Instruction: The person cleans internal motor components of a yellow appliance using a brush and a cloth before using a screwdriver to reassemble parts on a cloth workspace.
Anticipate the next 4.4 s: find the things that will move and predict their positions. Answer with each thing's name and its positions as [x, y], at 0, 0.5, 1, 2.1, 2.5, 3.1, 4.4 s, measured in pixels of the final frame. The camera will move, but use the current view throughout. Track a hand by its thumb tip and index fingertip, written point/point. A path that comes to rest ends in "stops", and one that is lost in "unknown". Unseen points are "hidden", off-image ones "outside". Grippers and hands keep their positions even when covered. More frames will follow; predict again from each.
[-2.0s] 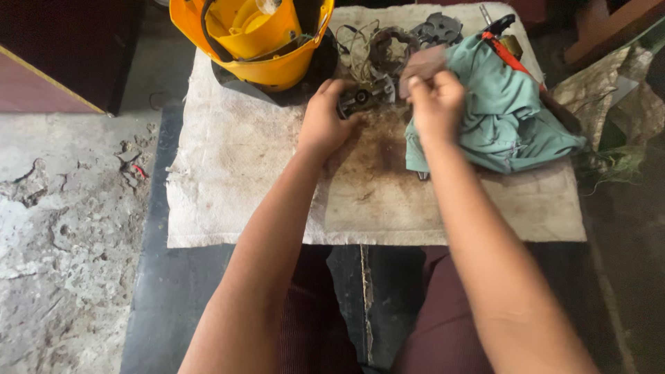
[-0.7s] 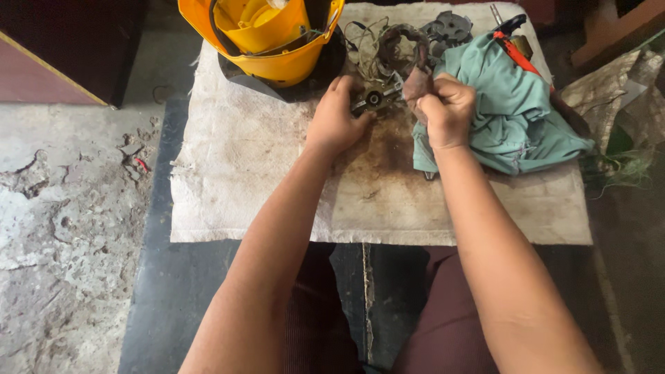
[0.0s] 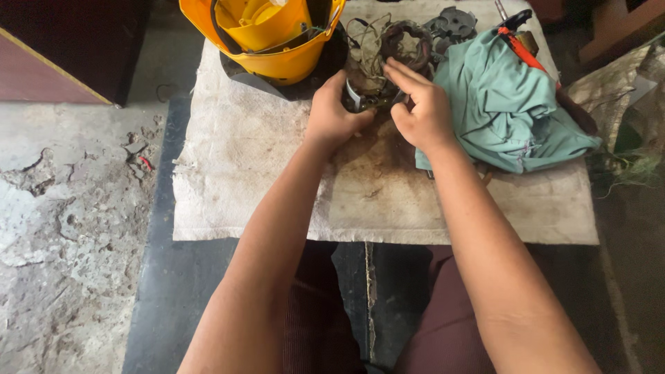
small piece of brown sandpaper: [400, 83] [405, 84] [410, 84] [406, 85] [427, 98] [405, 96] [391, 108]
right hand: [402, 100]/[386, 64] [409, 99]/[397, 66] [410, 94]/[400, 61] [405, 95]/[396, 60] [422, 91]/[412, 83] [412, 95]/[398, 83] [405, 107]/[380, 89]

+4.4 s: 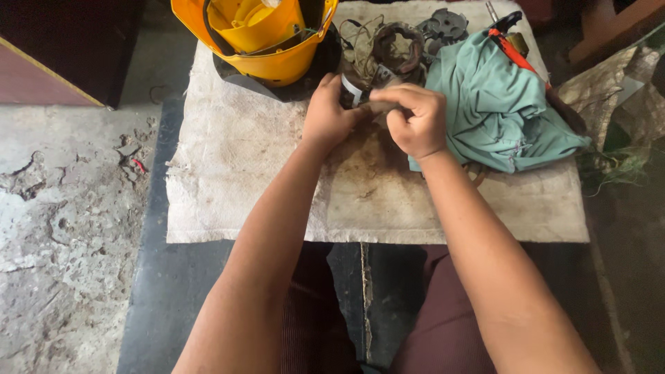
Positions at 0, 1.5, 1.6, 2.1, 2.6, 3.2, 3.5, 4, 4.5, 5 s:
small piece of brown sandpaper: [382, 106] [382, 104] [378, 92] [385, 104] [390, 96] [388, 103] [387, 107] [386, 104] [386, 102] [383, 108]
left hand: [370, 109]/[357, 84] [368, 112]/[354, 89] [370, 112]/[352, 90] [362, 119]/[356, 85] [370, 114]/[356, 88] [363, 120]/[355, 85] [365, 114]/[355, 89] [367, 113]/[355, 83] [366, 112]/[353, 88] [361, 114]/[353, 91]
right hand: [396, 105]/[372, 87] [393, 105]/[370, 92] [394, 109]/[373, 79] [369, 98]/[360, 89] [381, 99]/[371, 83] [379, 100]/[356, 80] [384, 100]/[365, 91] [378, 108]/[354, 88] [378, 98]/[368, 88] [380, 108]/[363, 102]

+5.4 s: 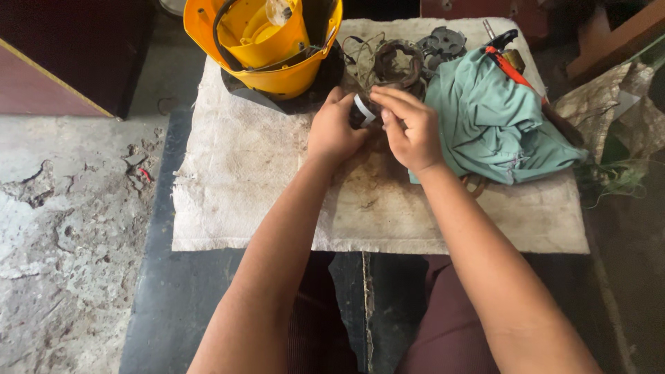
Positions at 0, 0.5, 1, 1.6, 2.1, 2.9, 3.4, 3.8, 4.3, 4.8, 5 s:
metal motor bearing bracket: [370, 110] [372, 106] [356, 97] [340, 91] [361, 106] [371, 107] [374, 106] [361, 107] stops
red-handled paintbrush: [525, 84] [525, 84] [525, 84] [525, 84] [525, 84] [534, 78] [438, 45] [426, 89] [428, 88] [418, 95] [401, 102]
small piece of brown sandpaper: [399, 113] [412, 102] [402, 113] [389, 105] [406, 97] [421, 93] [421, 93] hidden hidden hidden hidden
left hand: [368, 130]/[361, 105] [371, 131]/[360, 103] [352, 112]/[334, 82] [343, 105]/[329, 86] [354, 112]/[345, 95] [358, 120]/[353, 91] [360, 120]/[352, 91] [361, 119]/[352, 93] [356, 120]/[351, 94] stops
right hand: [385, 108]/[373, 93] [415, 101]/[404, 89] [395, 115]/[390, 112] [382, 124]/[386, 86] [409, 104]/[412, 82] [517, 77]/[520, 63] [482, 24]/[486, 7] [417, 91]/[442, 73] [420, 88]/[443, 74] [405, 94]/[429, 81] [390, 101]/[409, 87]

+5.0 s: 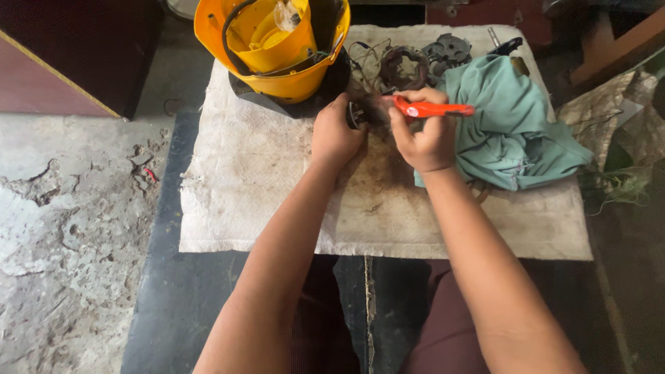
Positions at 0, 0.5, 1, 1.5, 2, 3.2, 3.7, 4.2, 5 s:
red-handled paintbrush: [407, 108] [417, 106] [408, 101] [401, 107] [408, 109] [399, 112] [401, 111] [390, 117] [404, 105]
right hand: [396, 106]/[416, 93] [404, 104]/[422, 92] [399, 103]/[416, 92] [389, 109]/[406, 100] [395, 107]/[410, 100] [386, 116]/[400, 109] [391, 109]/[402, 107] [379, 122]/[391, 115] [394, 102]/[404, 100]

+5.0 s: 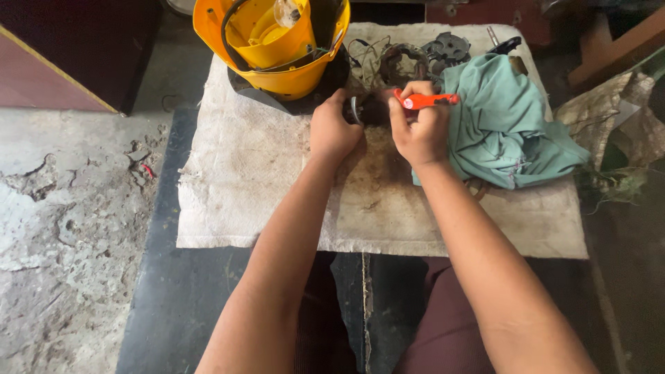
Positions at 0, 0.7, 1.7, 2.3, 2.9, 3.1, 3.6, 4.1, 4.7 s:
metal motor bearing bracket: [364, 108] [376, 108] [359, 107] [361, 106] [366, 95] [363, 94] [374, 97] [382, 103] [359, 88]
red-handled paintbrush: [404, 102] [469, 92] [431, 100] [449, 99] [472, 103] [474, 103] [468, 101] [449, 96] [445, 90]
left hand: [356, 120]/[349, 96] [356, 121]/[351, 99] [347, 119]/[346, 94] [356, 115]/[346, 92] [360, 113]/[348, 90] [364, 111]/[348, 86] [376, 116]/[362, 90] [377, 122]/[367, 93] [358, 108]/[341, 82]
right hand: [394, 99]/[405, 97] [468, 84]/[490, 75] [415, 97]/[434, 91] [440, 92]/[461, 87] [469, 94]/[489, 84] [470, 95]/[489, 83] [463, 95]/[483, 79] [439, 91]/[470, 62] [407, 108]/[424, 70]

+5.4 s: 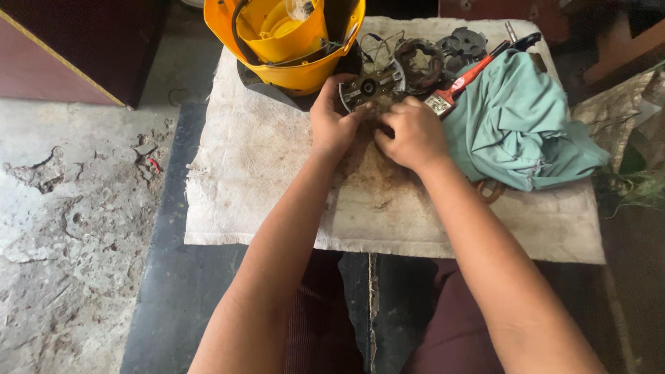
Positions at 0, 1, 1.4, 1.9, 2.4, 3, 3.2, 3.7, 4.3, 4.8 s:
metal motor bearing bracket: [371, 86] [387, 107] [392, 104] [392, 105] [391, 103] [375, 89] [378, 92] [373, 108] [381, 105] [378, 91]
red-handled paintbrush: [453, 90] [453, 90] [453, 90] [453, 90] [450, 90] [461, 90] [477, 95] [437, 102] [450, 96] [428, 92]
left hand: [370, 105]/[354, 77] [386, 120]/[381, 94] [386, 122]/[378, 91] [386, 118]/[379, 90] [378, 120]/[368, 92] [374, 106]/[350, 82] [375, 113]/[352, 87] [368, 119]/[356, 90] [373, 120]/[358, 97] [377, 112]/[351, 91]
right hand: [377, 134]/[383, 123] [397, 106]/[402, 104] [431, 91]/[434, 88] [442, 94]/[445, 87] [438, 99]/[461, 73] [449, 95]/[475, 79] [459, 100]/[498, 87] [427, 106]/[447, 88] [442, 97]/[459, 82] [417, 98]/[442, 73]

